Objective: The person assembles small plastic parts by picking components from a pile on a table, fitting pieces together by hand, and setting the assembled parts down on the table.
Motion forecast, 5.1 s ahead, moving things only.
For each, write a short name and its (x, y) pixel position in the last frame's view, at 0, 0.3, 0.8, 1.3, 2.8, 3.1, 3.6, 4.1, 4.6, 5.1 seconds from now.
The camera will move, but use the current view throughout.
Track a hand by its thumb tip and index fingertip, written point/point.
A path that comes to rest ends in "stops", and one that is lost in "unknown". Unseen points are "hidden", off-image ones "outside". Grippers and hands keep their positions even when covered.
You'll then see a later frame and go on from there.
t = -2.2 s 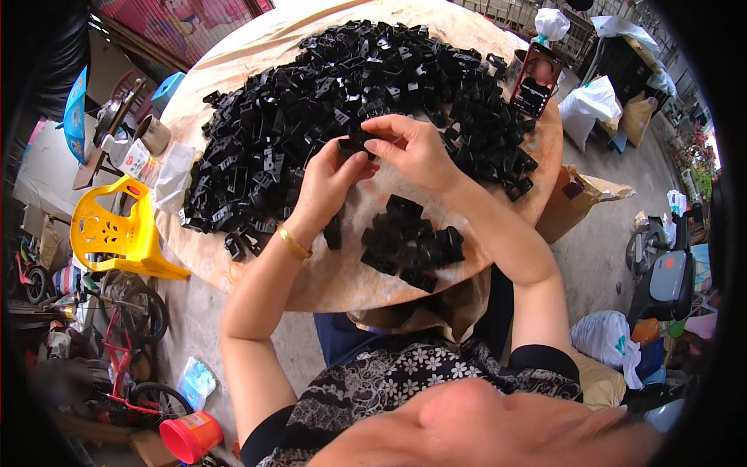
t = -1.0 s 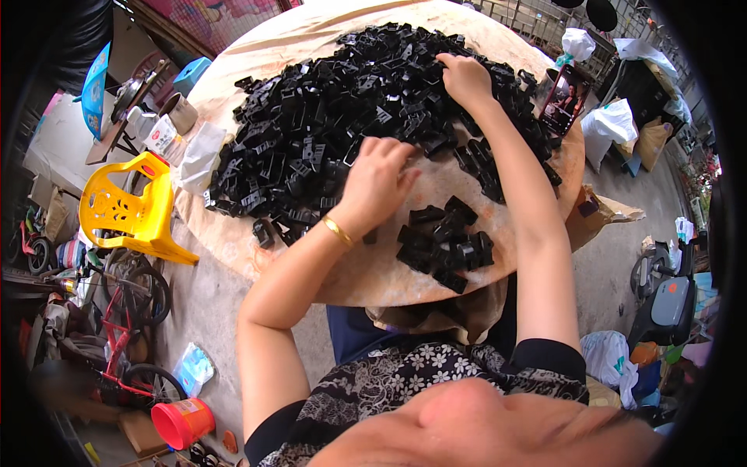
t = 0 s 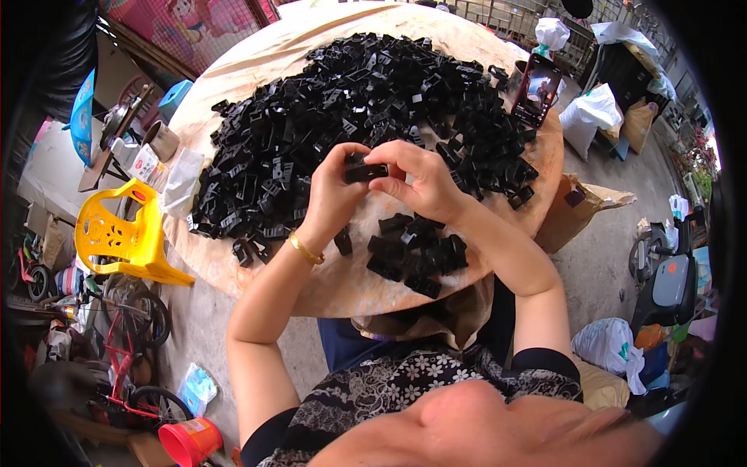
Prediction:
black plastic clip: (365, 173) (379, 153) (377, 158) (355, 165) (401, 235) (401, 235) (401, 235) (401, 235) (401, 235) hidden
black plastic clip: hidden hidden hidden hidden hidden (361, 172) (365, 151) (368, 154) (368, 175) hidden
left hand: (376, 180)/(369, 152) (378, 173)/(377, 147) (372, 167)/(370, 140) (370, 167)/(364, 144) (352, 187)/(358, 174) (364, 174)/(366, 152) (366, 168)/(364, 151) (365, 160)/(370, 150) (382, 174)/(380, 161) (416, 224)/(416, 185)
right hand: (373, 186)/(372, 162) (381, 167)/(383, 147) (384, 173)/(387, 155) (396, 138)/(396, 130) (381, 154)/(370, 133) (372, 178)/(361, 163) (378, 162)/(371, 138) (378, 165)/(372, 141) (410, 109)/(413, 97) (376, 95)/(382, 77)

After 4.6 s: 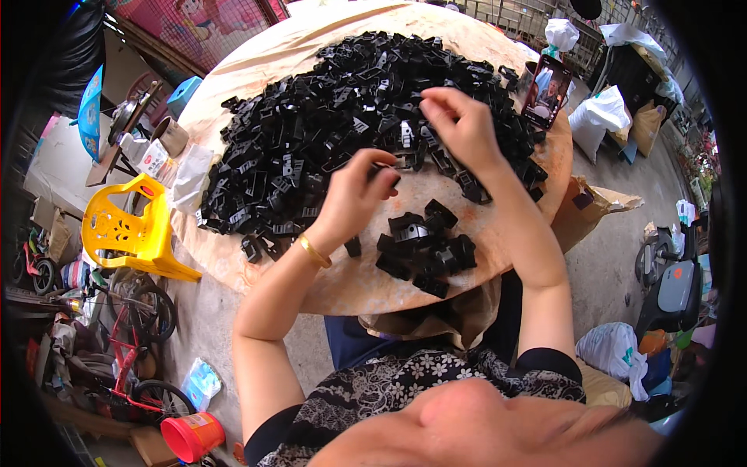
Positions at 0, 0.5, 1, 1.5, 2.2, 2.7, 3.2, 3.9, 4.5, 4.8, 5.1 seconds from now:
black plastic clip: hidden hidden (379, 141) (382, 159) (391, 154) (390, 154) (383, 146) (378, 147) (372, 153) (373, 157) (380, 165)
left hand: (393, 173)/(391, 161) (425, 225)/(427, 185) (388, 168)/(371, 132) (380, 164)/(380, 142) (364, 154)/(372, 145) (380, 163)/(377, 149) (355, 145)/(381, 151) (380, 165)/(377, 147) (382, 164)/(373, 136) (375, 157)/(382, 140) (388, 173)/(387, 153)
right hand: (422, 109)/(424, 97) (387, 94)/(393, 76) (385, 139)/(376, 120) (394, 156)/(382, 141) (392, 159)/(386, 137) (394, 162)/(387, 134) (404, 141)/(399, 126) (391, 160)/(389, 135) (394, 166)/(384, 138) (386, 169)/(388, 126) (596, 363)/(550, 365)

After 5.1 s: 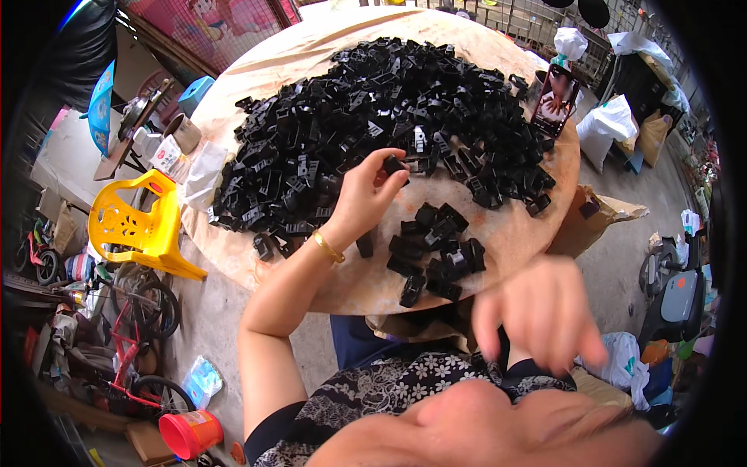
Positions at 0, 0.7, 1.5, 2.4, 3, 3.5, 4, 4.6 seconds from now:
black plastic clip: (393, 167) (405, 183) stops
left hand: (401, 175)/(400, 156) (410, 191)/(413, 165) (412, 192)/(414, 165) stops
right hand: (603, 357)/(558, 361) (622, 395)/(589, 400) (635, 388)/(597, 402) (627, 396)/(594, 392) (634, 373)/(595, 388) (634, 372)/(595, 380) (612, 425)/(568, 431) (614, 401)/(583, 417)

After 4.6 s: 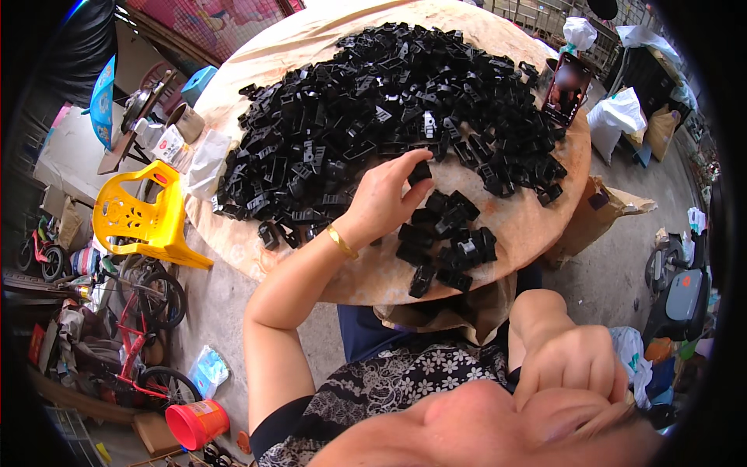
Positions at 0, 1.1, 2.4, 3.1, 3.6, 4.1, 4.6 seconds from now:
small heap of assembled black clips: (447, 241) (447, 241) (474, 276) (485, 262) (460, 269) hidden hidden
black plastic clip: (419, 173) (429, 189) hidden hidden hidden hidden hidden
left hand: (426, 185)/(428, 155) (439, 203)/(441, 170) (468, 312)/(490, 291) (445, 339)/(459, 330) (454, 361)/(465, 352) (450, 364)/(471, 353) (458, 251)/(465, 236)
right hand: (623, 400)/(591, 416) (533, 166)/(524, 205) (480, 319)/(492, 283) (473, 291)/(496, 239) (450, 293)/(448, 268) (467, 316)/(460, 308) (423, 153)/(425, 139)

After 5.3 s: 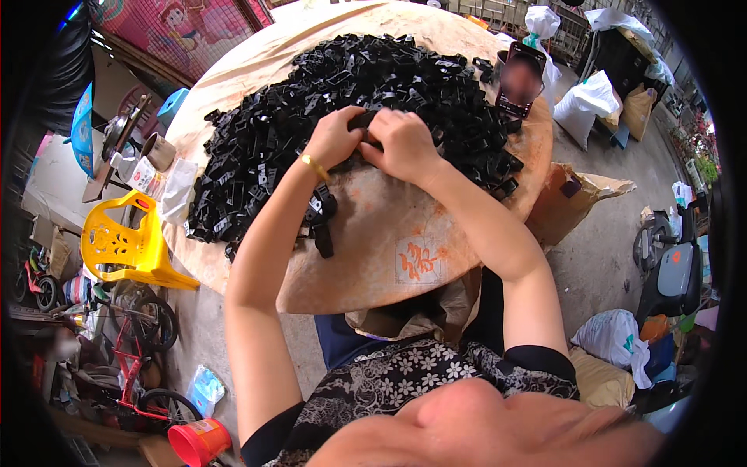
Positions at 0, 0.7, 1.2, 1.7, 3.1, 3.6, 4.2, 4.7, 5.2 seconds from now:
black plastic clip: (363, 121) (342, 137) (339, 140) (338, 142) (338, 150) (336, 158) (393, 233) stops
left hand: (360, 131)/(362, 111) (323, 142)/(331, 125) (343, 154)/(345, 136) (342, 154)/(338, 134) (338, 161)/(334, 137) (349, 161)/(344, 135) (385, 201)/(379, 191) (361, 87)/(344, 81) (346, 124)/(343, 115)
right hand: (365, 149)/(371, 134) (364, 131)/(360, 121) (354, 152)/(349, 128) (356, 155)/(351, 131) (357, 161)/(352, 134) (350, 170)/(344, 139) (372, 169)/(368, 153) (367, 169)/(357, 154) (360, 165)/(364, 148)

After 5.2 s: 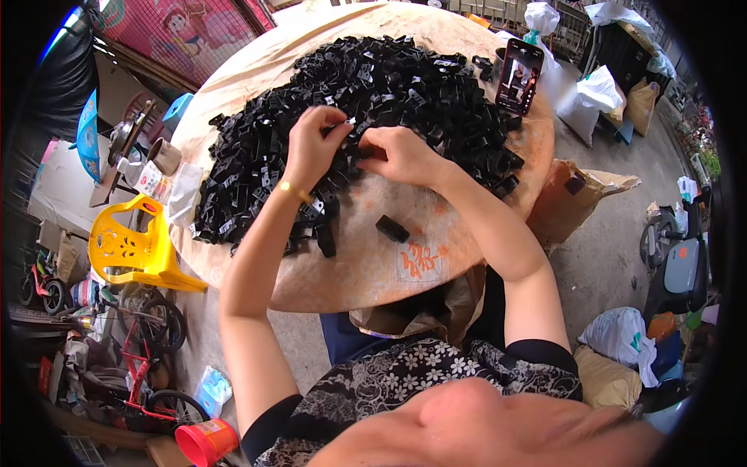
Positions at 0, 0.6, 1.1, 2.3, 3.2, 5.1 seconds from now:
black plastic clip: (354, 138) (350, 143) (348, 156) (390, 220) stops
left hand: (346, 127)/(342, 118) (332, 153)/(341, 136) (350, 167)/(343, 143) (364, 162)/(362, 155) (329, 128)/(337, 123) (393, 227)/(395, 187)
right hand: (360, 167)/(364, 150) (366, 146)/(357, 128) (365, 156)/(358, 144) (387, 166)/(373, 142) (358, 146)/(360, 117) (376, 166)/(362, 149)

